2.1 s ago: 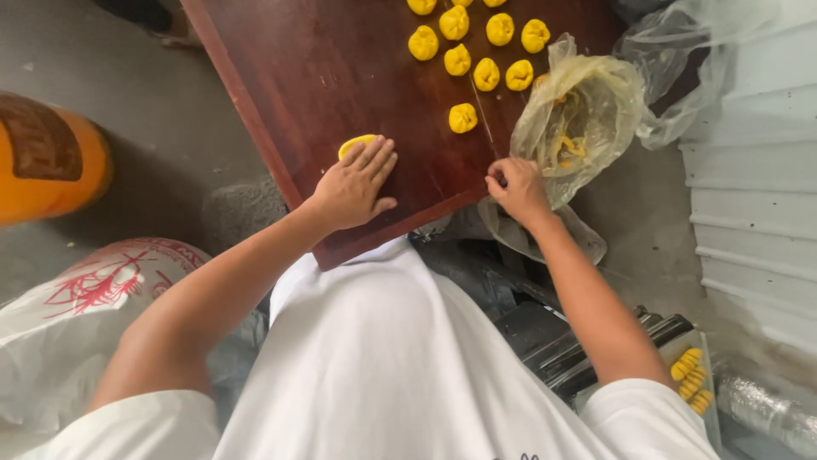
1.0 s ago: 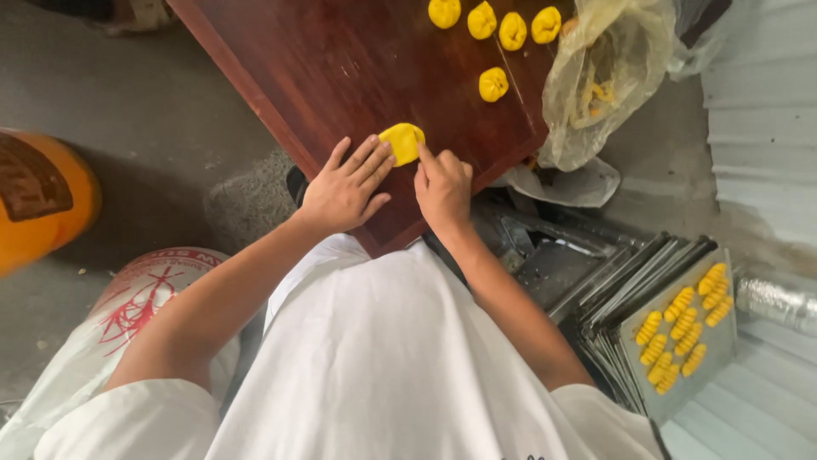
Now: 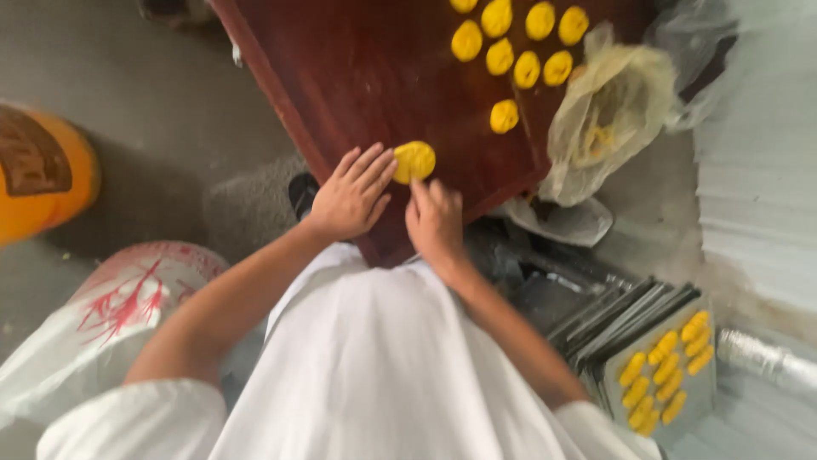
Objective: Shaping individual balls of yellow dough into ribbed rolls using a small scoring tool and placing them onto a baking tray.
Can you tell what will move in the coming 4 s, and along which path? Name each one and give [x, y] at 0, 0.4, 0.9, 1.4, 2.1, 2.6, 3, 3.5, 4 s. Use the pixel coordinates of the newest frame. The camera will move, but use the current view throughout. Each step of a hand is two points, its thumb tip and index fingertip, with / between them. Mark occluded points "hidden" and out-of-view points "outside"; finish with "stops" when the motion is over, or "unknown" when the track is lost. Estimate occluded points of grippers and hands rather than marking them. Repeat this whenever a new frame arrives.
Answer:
yellow dough piece: [412, 162] [414, 167] [422, 175] [423, 167] [422, 163] [423, 179] [423, 181] [421, 188] [424, 187]
small thin metal scoring blade: [412, 176] [423, 190] [504, 163] stops
left hand: [390, 197]/[396, 159] [387, 191]/[387, 152] [407, 176]/[407, 153] [409, 167]/[412, 138] [414, 172]/[408, 153] [411, 186]/[415, 167] [413, 191]/[412, 160] [410, 202]/[411, 179] [411, 183]/[407, 176]
right hand: [414, 199]/[413, 177] [433, 212]/[426, 195] [432, 170]/[431, 146] [432, 150]/[419, 133] [423, 168]/[427, 153] [428, 184]/[428, 175] [419, 191]/[420, 160] [420, 201]/[423, 178] [416, 193]/[420, 171]

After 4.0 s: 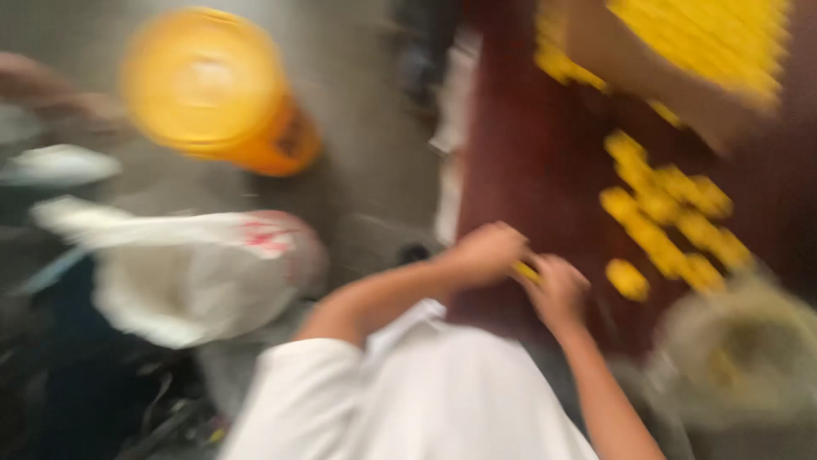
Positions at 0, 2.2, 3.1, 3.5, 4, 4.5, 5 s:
yellow dough piece: [525, 271] outside hidden hidden hidden hidden hidden
yellow dough piece: [618, 204] hidden [606, 193] [544, 206] [543, 240] [550, 254] [544, 252]
small thin metal scoring blade: [605, 310] [605, 310] [605, 310] [597, 294] [596, 307] [622, 299] [626, 299]
left hand: [516, 264]/[515, 258] [451, 274]/[463, 263] [606, 191]/[603, 195] [543, 225]/[545, 215] [540, 256]/[555, 241] [548, 257]/[564, 254] [514, 224]/[518, 190]
right hand: [515, 273]/[529, 259] outside [580, 370]/[589, 363] [592, 306]/[605, 294] [596, 311]/[606, 306] [621, 302]/[632, 297] [576, 230]/[595, 215]

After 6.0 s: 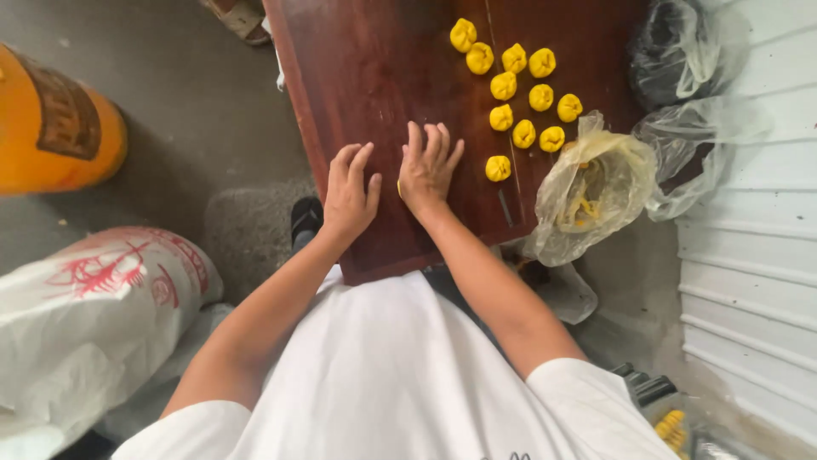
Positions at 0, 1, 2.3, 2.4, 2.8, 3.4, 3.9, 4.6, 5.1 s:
yellow dough piece: [408, 188] [435, 183] [430, 189] [431, 188] [433, 186] [431, 186] [428, 191] [433, 179] [424, 190]
small thin metal scoring blade: [506, 207] [516, 221] [441, 209] [443, 196] [436, 181] [425, 186] [413, 205] hidden hidden
left hand: [378, 179]/[370, 147] [447, 234]/[457, 189] [417, 217]/[422, 182] [417, 218]/[422, 183] [415, 213]/[419, 180] [410, 203]/[412, 171] [407, 200]/[408, 168] [412, 182]/[425, 168] [416, 178]/[424, 158]
right hand: [407, 152]/[417, 126] [513, 223]/[517, 217] [440, 220]/[444, 200] [439, 213]/[444, 193] [433, 207]/[437, 189] [424, 210]/[427, 190] [419, 219]/[420, 201] [448, 186]/[446, 171] [439, 176]/[429, 160]

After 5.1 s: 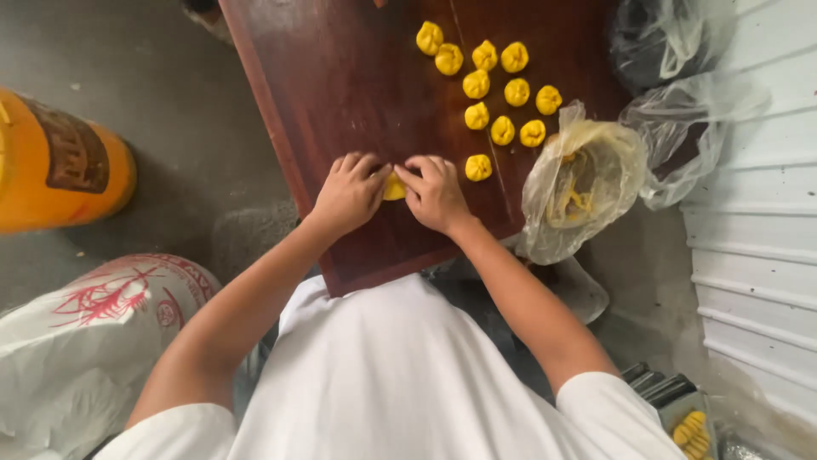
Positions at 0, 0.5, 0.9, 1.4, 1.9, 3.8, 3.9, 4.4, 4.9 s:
yellow dough piece: [393, 187] [392, 180] [395, 174] [395, 194] [395, 196] outside outside outside outside
left hand: [384, 175]/[390, 155] [387, 190]/[387, 162] [389, 172]/[389, 159] [385, 205]/[388, 174] [384, 209]/[385, 188] [380, 273]/[391, 256] [385, 273]/[398, 257] [389, 202]/[407, 183] [461, 169]/[474, 150]
right hand: [408, 171]/[397, 156] [397, 191]/[397, 159] [395, 170]/[398, 160] [394, 208]/[399, 182] [390, 210]/[398, 186] outside outside outside [420, 235]/[443, 210]

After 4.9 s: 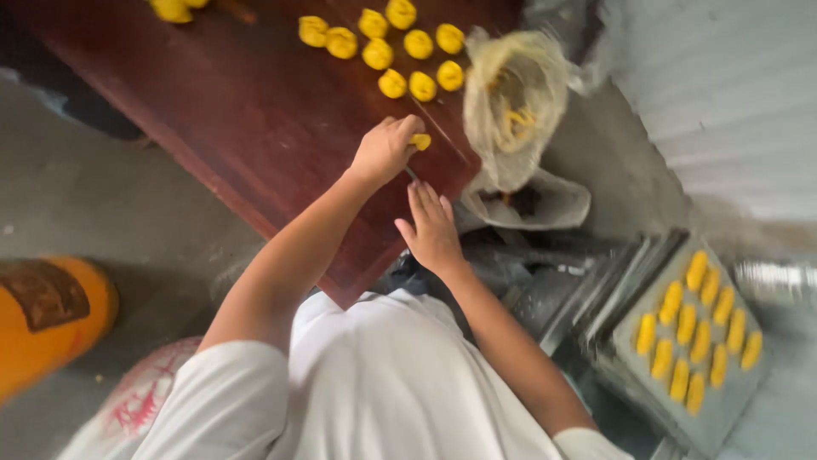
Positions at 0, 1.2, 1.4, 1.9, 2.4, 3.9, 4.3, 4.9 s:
yellow dough piece: [419, 141] [363, 198] [359, 195] [355, 192] stops
small thin metal scoring blade: [412, 175] [416, 155] [416, 155] [416, 155] [428, 156] [363, 193] [359, 206] [347, 208]
left hand: [413, 147]/[417, 125] [299, 202]/[265, 182] [296, 201]/[266, 180] [297, 199]/[270, 176] [350, 242]/[344, 201] [343, 219]/[338, 181] [338, 215]/[333, 181] [328, 206]/[322, 175]
right hand: [404, 224]/[414, 191] [345, 161]/[346, 128] [337, 163]/[340, 130] [325, 164]/[333, 127] [432, 161]/[438, 152] [371, 207]/[366, 192] [366, 211]/[363, 200] [356, 216]/[352, 204]

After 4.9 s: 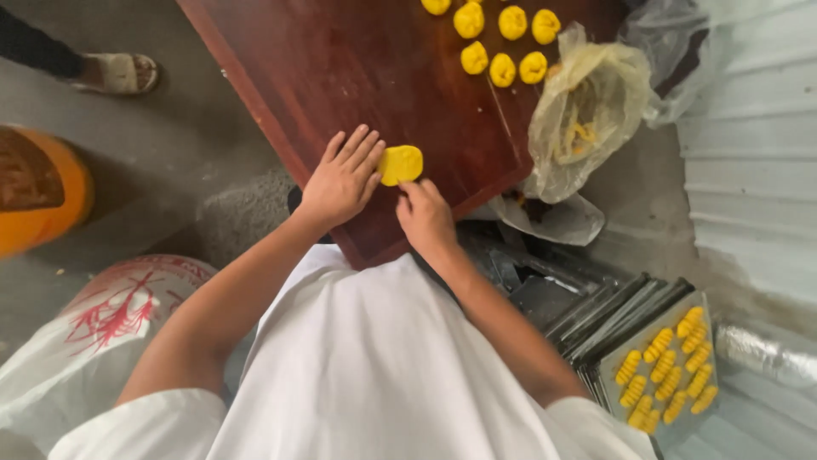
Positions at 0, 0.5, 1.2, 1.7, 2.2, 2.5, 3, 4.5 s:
yellow dough piece: [400, 165] [401, 165] [402, 162] [405, 157] [315, 183] [142, 247] [392, 177] [395, 182]
small thin metal scoring blade: [401, 183] [389, 166] hidden hidden [486, 170] stops
left hand: [380, 174]/[382, 140] [377, 171]/[377, 135] [394, 166]/[390, 152] [389, 179]/[394, 168] [305, 209]/[303, 189] [137, 249]/[116, 252] [390, 194]/[385, 168] [391, 198]/[388, 176]
right hand: [405, 192]/[404, 178] [393, 185]/[392, 171] [406, 155]/[406, 131] [420, 164]/[416, 153] [333, 177]/[319, 163] [146, 233]/[138, 212] [400, 186]/[396, 161] [400, 196]/[397, 171]

